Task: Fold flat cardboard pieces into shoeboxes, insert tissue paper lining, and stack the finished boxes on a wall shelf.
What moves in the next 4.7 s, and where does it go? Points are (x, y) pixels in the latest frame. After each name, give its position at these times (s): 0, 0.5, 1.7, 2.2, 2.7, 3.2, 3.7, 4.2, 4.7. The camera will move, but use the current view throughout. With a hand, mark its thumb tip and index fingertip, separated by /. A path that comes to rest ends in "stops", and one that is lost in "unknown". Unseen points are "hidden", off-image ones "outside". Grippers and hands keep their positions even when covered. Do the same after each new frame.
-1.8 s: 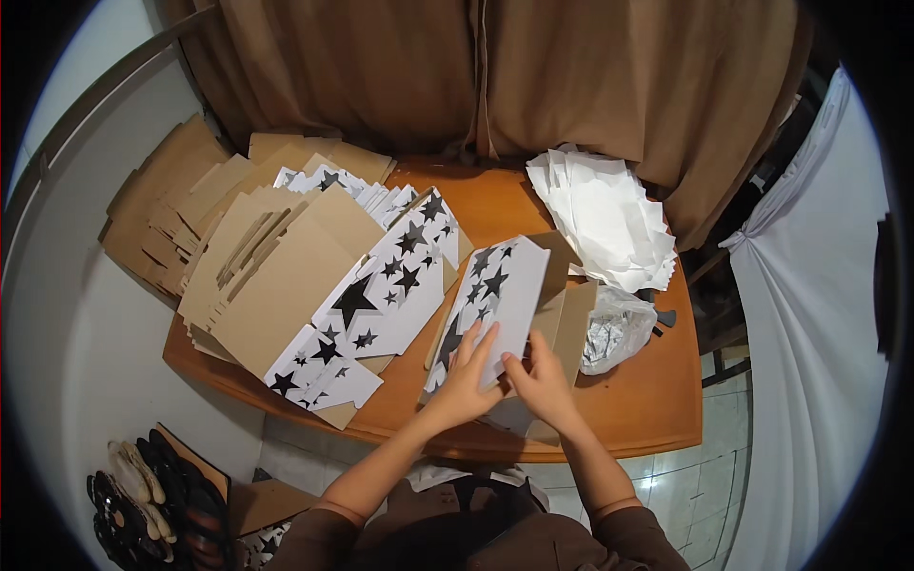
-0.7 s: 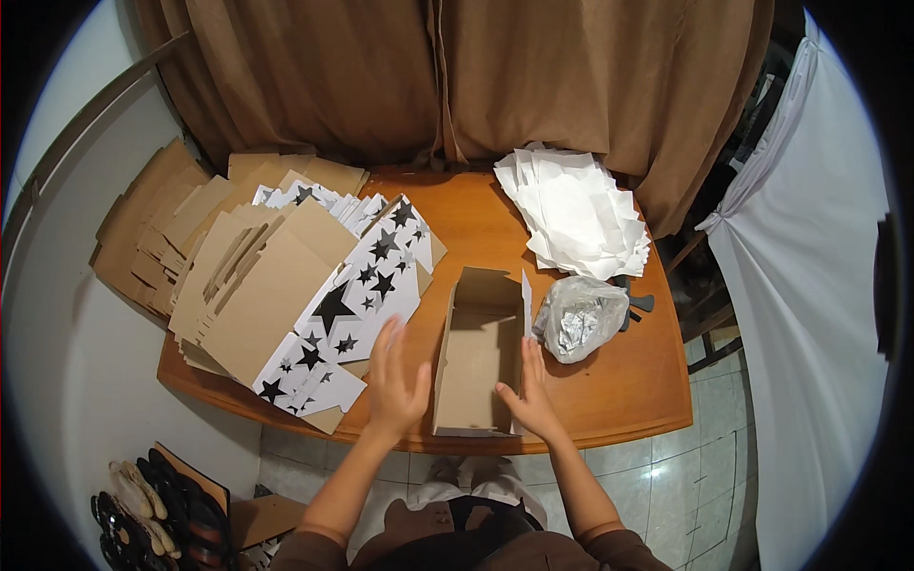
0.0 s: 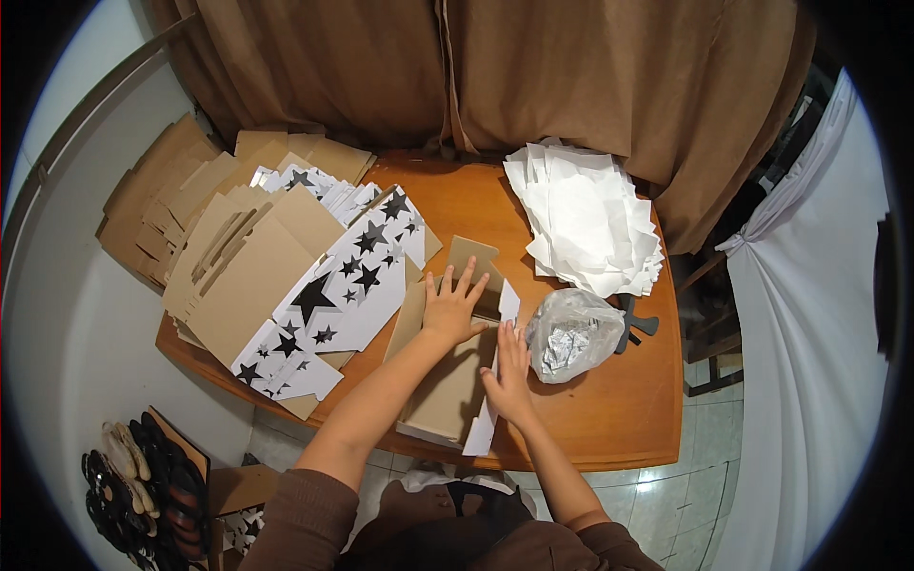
left hand: (481, 329)/(483, 275) (461, 376)/(467, 331) (442, 408)/(445, 401) (452, 399)/(443, 393) (451, 397)/(444, 395) (450, 399)/(440, 395) (455, 399)/(447, 396) (484, 287)/(499, 268) (461, 332)/(474, 321)
right hand: (482, 372)/(502, 325) (465, 369)/(481, 329) (464, 366)/(478, 333) unknown

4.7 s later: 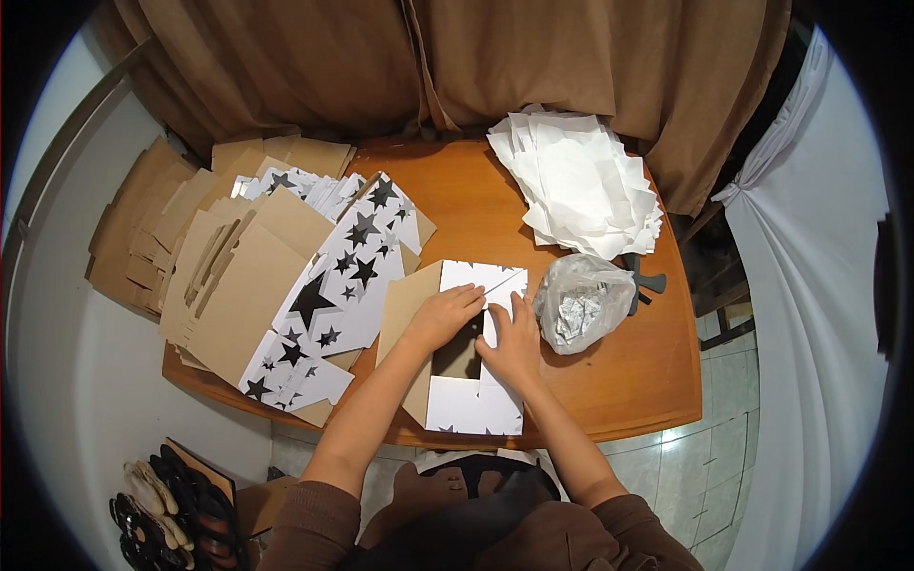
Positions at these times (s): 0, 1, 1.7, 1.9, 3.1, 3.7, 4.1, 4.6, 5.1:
star-patterned cardboard shoebox: (468, 347) (467, 349) (476, 347) (480, 346) (473, 345) (474, 294) (480, 299) (479, 311) (459, 355)
left hand: (469, 311)/(480, 299) (465, 310)/(467, 304) (465, 323)/(447, 281) (493, 348)/(475, 296) (463, 333)/(465, 303) (401, 258)/(424, 255) (408, 274)/(424, 260) (466, 397)/(465, 372) (488, 438)/(502, 430)
right hand: (481, 338)/(494, 307) (486, 335)/(497, 303) (489, 327)/(498, 303) (505, 323)/(507, 302) (502, 332)/(518, 302) (526, 298)/(531, 274) (545, 303)/(536, 278) (559, 340)/(546, 331) (532, 386)/(529, 371)

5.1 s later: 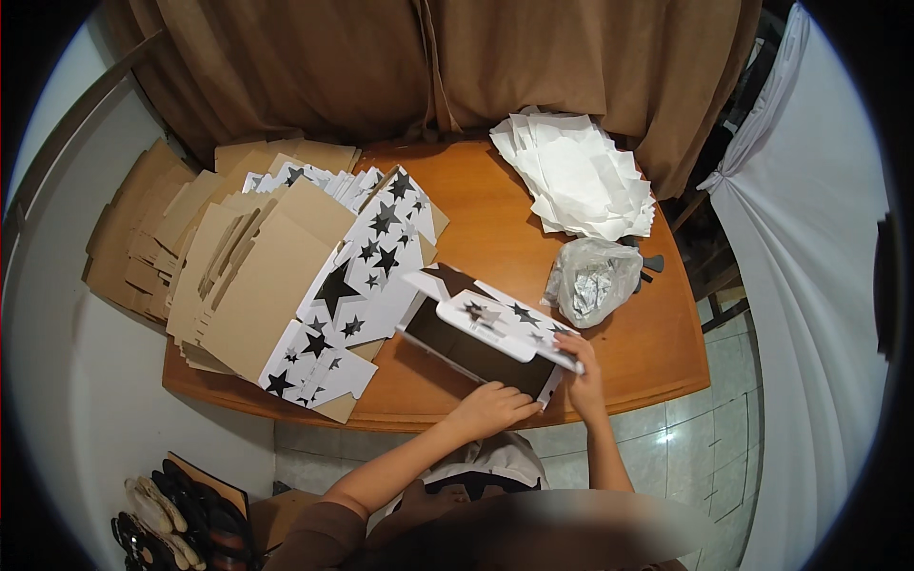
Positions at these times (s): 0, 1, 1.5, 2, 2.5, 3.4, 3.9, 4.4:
star-patterned cardboard shoebox: (488, 335) (491, 320) (488, 315) (482, 318) (484, 318) (483, 320) (484, 310) (492, 302)
left hand: (522, 415)/(535, 406) (429, 321)/(408, 292) (403, 346)/(400, 352) (399, 343)/(395, 341) (391, 337)/(408, 342) (404, 396)/(413, 388) (460, 369)/(450, 352) (602, 243)/(602, 235)
right hand: (559, 360)/(556, 345) (457, 360)/(450, 334) (429, 390)/(415, 362) (564, 344)/(574, 329) (568, 343)/(559, 337) (551, 403)/(536, 393) (550, 387)/(543, 366) (620, 213)/(620, 197)

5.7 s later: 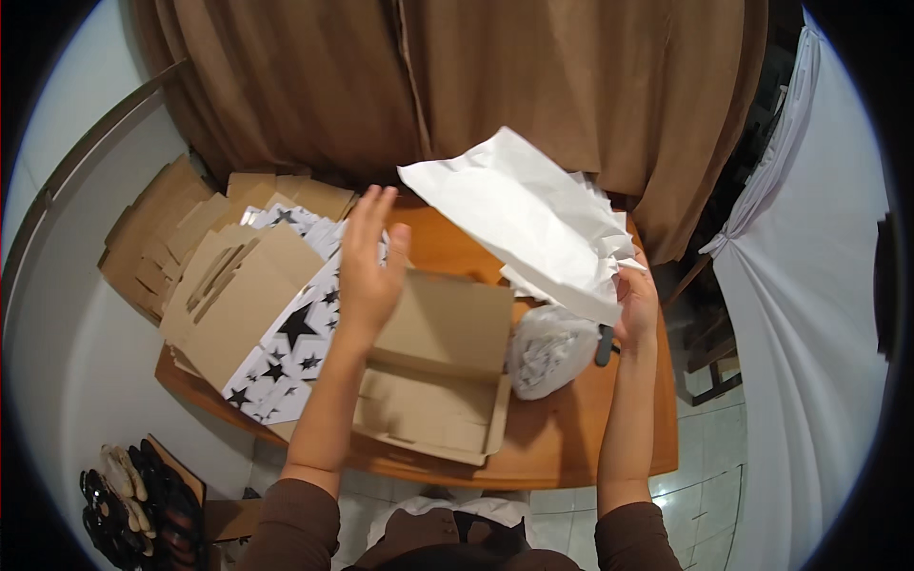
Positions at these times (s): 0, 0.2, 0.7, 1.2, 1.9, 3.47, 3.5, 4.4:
white tissue paper sheet: (526, 221) (426, 302) (411, 403) (398, 390) (413, 397) (401, 384) (394, 382) (379, 366)
left hand: (403, 227)/(389, 192) (311, 275)/(302, 247) (349, 369)/(343, 345) (337, 357)/(323, 329) (421, 404)/(423, 377) (395, 364)/(394, 334) (397, 358)/(392, 323) (379, 287)/(376, 279)
right hand: (621, 267)/(620, 239) (549, 325)/(545, 299) (524, 372)/(523, 348) (531, 362)/(536, 341) (426, 411)/(426, 380) (485, 378)/(472, 363) (487, 372)/(471, 355) (517, 383)/(511, 371)

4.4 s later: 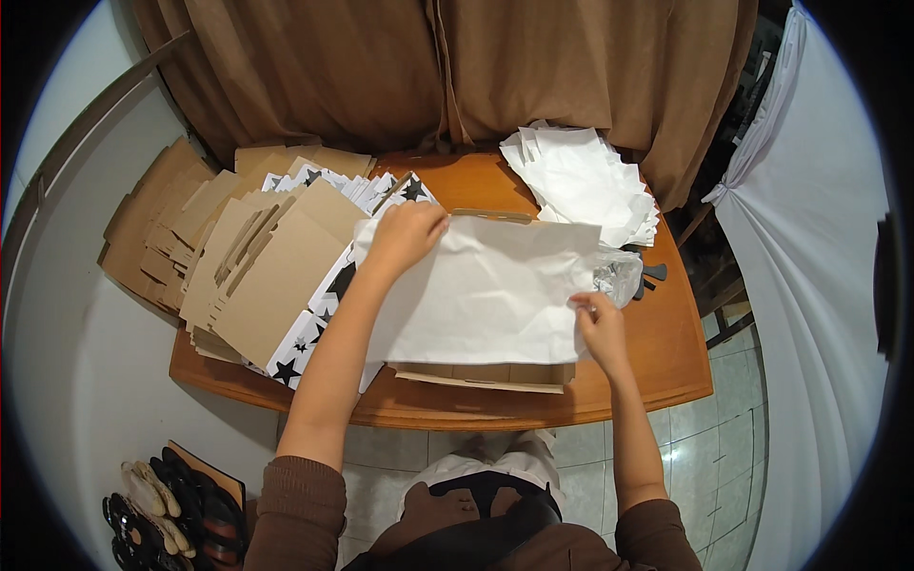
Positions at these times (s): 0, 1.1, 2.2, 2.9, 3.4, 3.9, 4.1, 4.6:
star-patterned cardboard shoebox: (486, 311) (486, 311) (486, 311) (486, 311) (486, 311) (496, 297) stops
white tissue paper sheet: (478, 293) (479, 338) (480, 349) (510, 336) (503, 329) (503, 329) (503, 329) (482, 327)
small silica gel packet: hidden hidden hidden hidden hidden (485, 337) (453, 348) (453, 348)
left hand: (445, 228)/(439, 221) (460, 372)/(467, 333) (450, 386)/(438, 332) (540, 328)/(524, 321) (576, 316)/(566, 303) (463, 351)/(458, 343) (442, 357)/(439, 350) (411, 344)/(408, 337)
right hand: (581, 311)/(574, 300) (493, 374)/(476, 345) (525, 378)/(506, 338) (563, 308)/(563, 308) (603, 283)/(600, 281) (488, 340)/(484, 334) (479, 347)/(474, 336) (473, 336)/(460, 328)

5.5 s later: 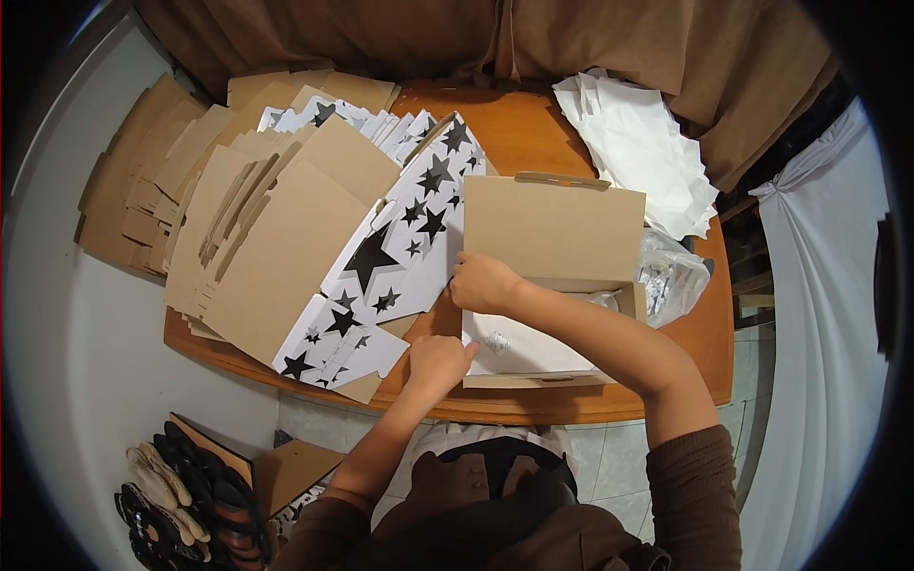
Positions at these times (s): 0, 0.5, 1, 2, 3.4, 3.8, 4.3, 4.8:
left hand: (476, 348)/(450, 361) (471, 343)/(452, 359) (466, 358)/(479, 337) (450, 380)/(464, 361) (425, 329)/(423, 308) (465, 336)/(455, 337) (451, 334)/(442, 343) (459, 331)/(440, 325)
right hand: (471, 297)/(478, 298) (472, 314)/(463, 302) (481, 412)/(463, 396) (596, 390)/(589, 369) (543, 331)/(544, 319) (459, 304)/(456, 303) (462, 282)/(465, 281) (484, 263)/(463, 257)

